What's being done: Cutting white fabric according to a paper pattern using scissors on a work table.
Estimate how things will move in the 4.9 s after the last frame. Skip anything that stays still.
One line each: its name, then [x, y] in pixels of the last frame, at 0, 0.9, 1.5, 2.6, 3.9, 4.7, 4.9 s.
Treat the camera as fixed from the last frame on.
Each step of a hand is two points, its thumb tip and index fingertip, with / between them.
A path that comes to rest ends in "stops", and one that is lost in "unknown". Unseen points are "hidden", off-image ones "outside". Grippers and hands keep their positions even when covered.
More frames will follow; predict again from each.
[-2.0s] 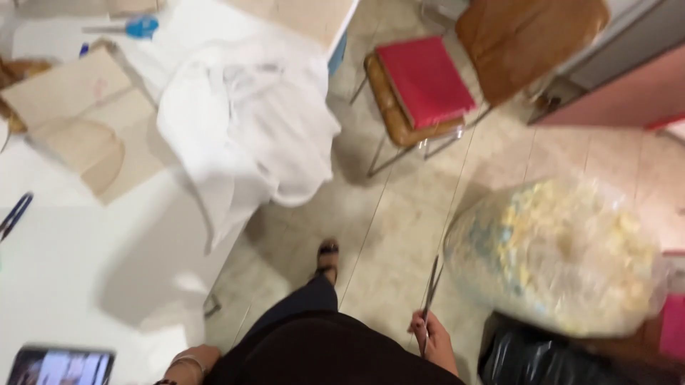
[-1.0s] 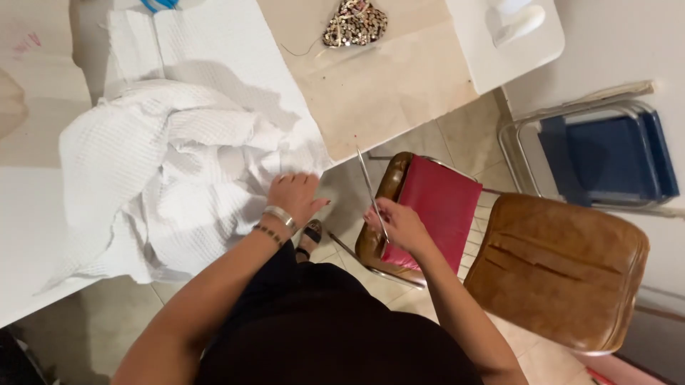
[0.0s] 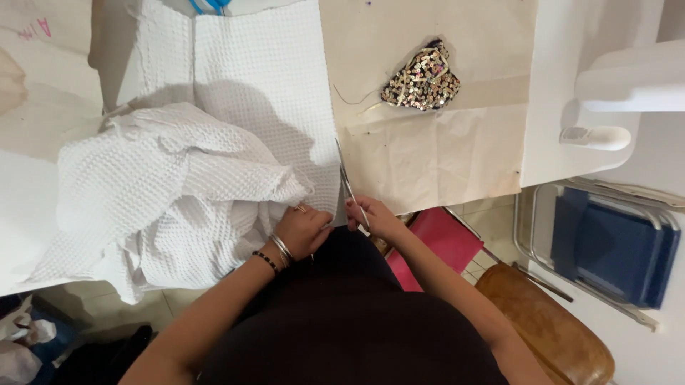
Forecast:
silver metal scissors: [351, 192] [346, 195] [346, 195] [346, 178] [343, 161] [342, 157] [342, 153]
right hand: [346, 199]/[349, 218] [340, 198]/[341, 220] [339, 199]/[345, 224] [337, 176]/[344, 206] [335, 164]/[342, 193] [332, 161]/[343, 188] [332, 160]/[343, 187]

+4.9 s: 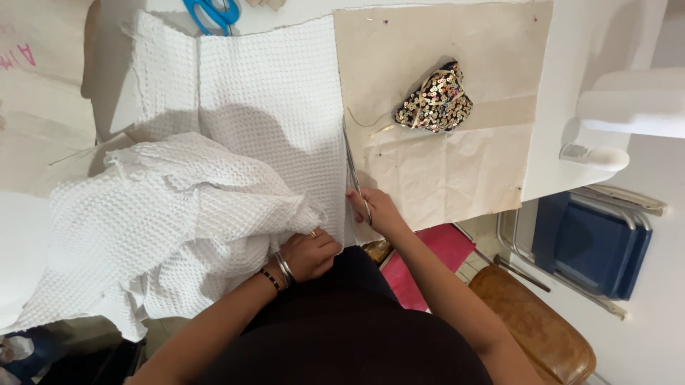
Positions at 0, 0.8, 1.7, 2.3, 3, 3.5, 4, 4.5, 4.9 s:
silver metal scissors: [355, 180] [354, 171] [353, 159] [350, 152] [347, 133] [346, 125] [340, 113] [339, 102] [337, 90]
right hand: [346, 189]/[357, 214] [344, 170]/[349, 199] [341, 163]/[351, 191] [343, 155]/[348, 186] [337, 136]/[345, 168] [333, 129]/[342, 162] [329, 121]/[340, 155] [327, 107]/[339, 143] [324, 95]/[342, 138]

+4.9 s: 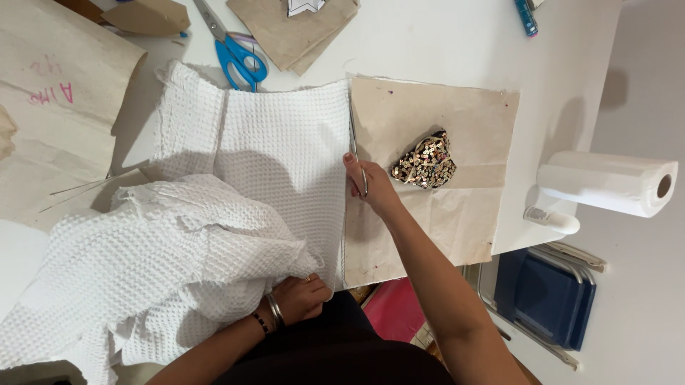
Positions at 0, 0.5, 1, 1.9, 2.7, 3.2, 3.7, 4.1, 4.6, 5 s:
silver metal scissors: [356, 151] [357, 142] [357, 129] [354, 111] [430, 209] [442, 322] [418, 351] [474, 295] [528, 175] [531, 161]
white waffle fabric: [201, 238] [201, 240] [201, 240] [201, 240] [179, 235] [177, 228] [169, 218] [184, 224] stops
brown paper pattern pinned to fabric: [428, 179] [428, 179] [428, 179] [428, 179] [428, 179] [428, 179] [428, 179] [429, 182] [409, 176] [416, 178]
left hand: [319, 301]/[320, 299] [318, 300]/[319, 299] [318, 300]/[319, 299] [320, 299]/[320, 298] [323, 297]/[311, 296] [309, 291]/[315, 267] [320, 306]/[323, 284] [380, 275]/[393, 260] [408, 237]/[416, 198] [409, 237]/[414, 199]
right hand: [346, 154]/[355, 192] [346, 146]/[355, 182] [346, 133]/[356, 170] [346, 115]/[355, 150] [421, 224]/[412, 239] [432, 332]/[431, 334] [406, 362]/[411, 372] [460, 309]/[465, 304] [513, 183]/[516, 181] [520, 170]/[514, 169]

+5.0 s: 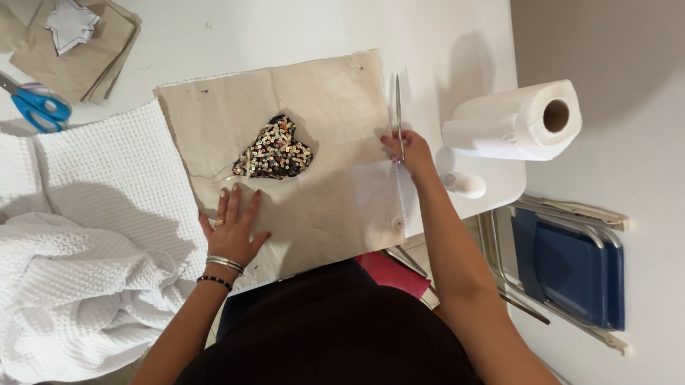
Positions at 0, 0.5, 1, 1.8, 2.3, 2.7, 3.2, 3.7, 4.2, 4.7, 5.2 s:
silver metal scissors: [399, 123] [405, 90] [441, 38] [356, 183] [309, 250] [293, 252] [300, 264] [361, 240] [391, 228] stops
brown paper pattern pinned to fabric: [287, 169] [297, 155] [329, 99] [327, 106] stops
small white bottle: [464, 185] [464, 185] [464, 185] [464, 185] [464, 185] [464, 185] [464, 185] [464, 185] [464, 185] [464, 185] [504, 189]
left hand: [267, 233]/[259, 194] [278, 225]/[266, 184] [304, 177]/[291, 135] unknown
right hand: [381, 137]/[391, 137] [385, 109]/[397, 108] [421, 60]/[427, 62] [334, 203]/[343, 205] [305, 275]/[314, 269] [299, 286]/[301, 271] [324, 275]/[316, 261] [386, 247]/[379, 237] [425, 234]/[410, 222] [444, 202]/[461, 208] [492, 192]/[517, 189]

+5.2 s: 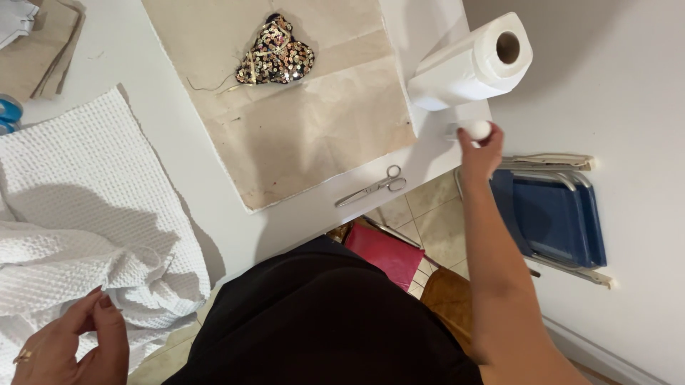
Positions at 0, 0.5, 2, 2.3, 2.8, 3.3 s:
sequined pincushion: [276, 55] [276, 55] outside outside outside outside
left hand: [107, 305]/[105, 294] [110, 293]/[111, 281] outside outside outside outside
right hand: [459, 131]/[482, 125] [479, 122]/[512, 123] outside outside [76, 179]/[71, 157] [231, 229]/[247, 233]

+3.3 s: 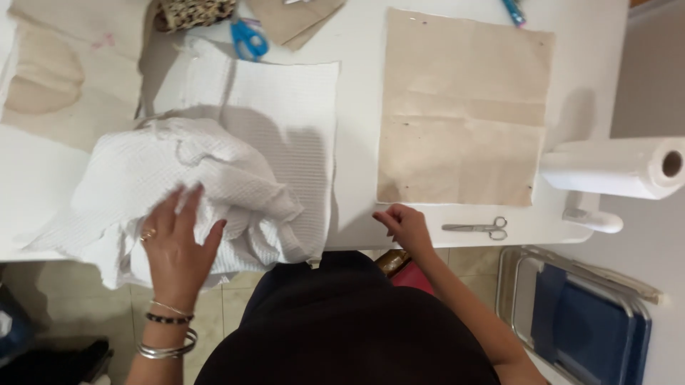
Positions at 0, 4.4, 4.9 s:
white waffle fabric: [198, 182] outside [211, 91]

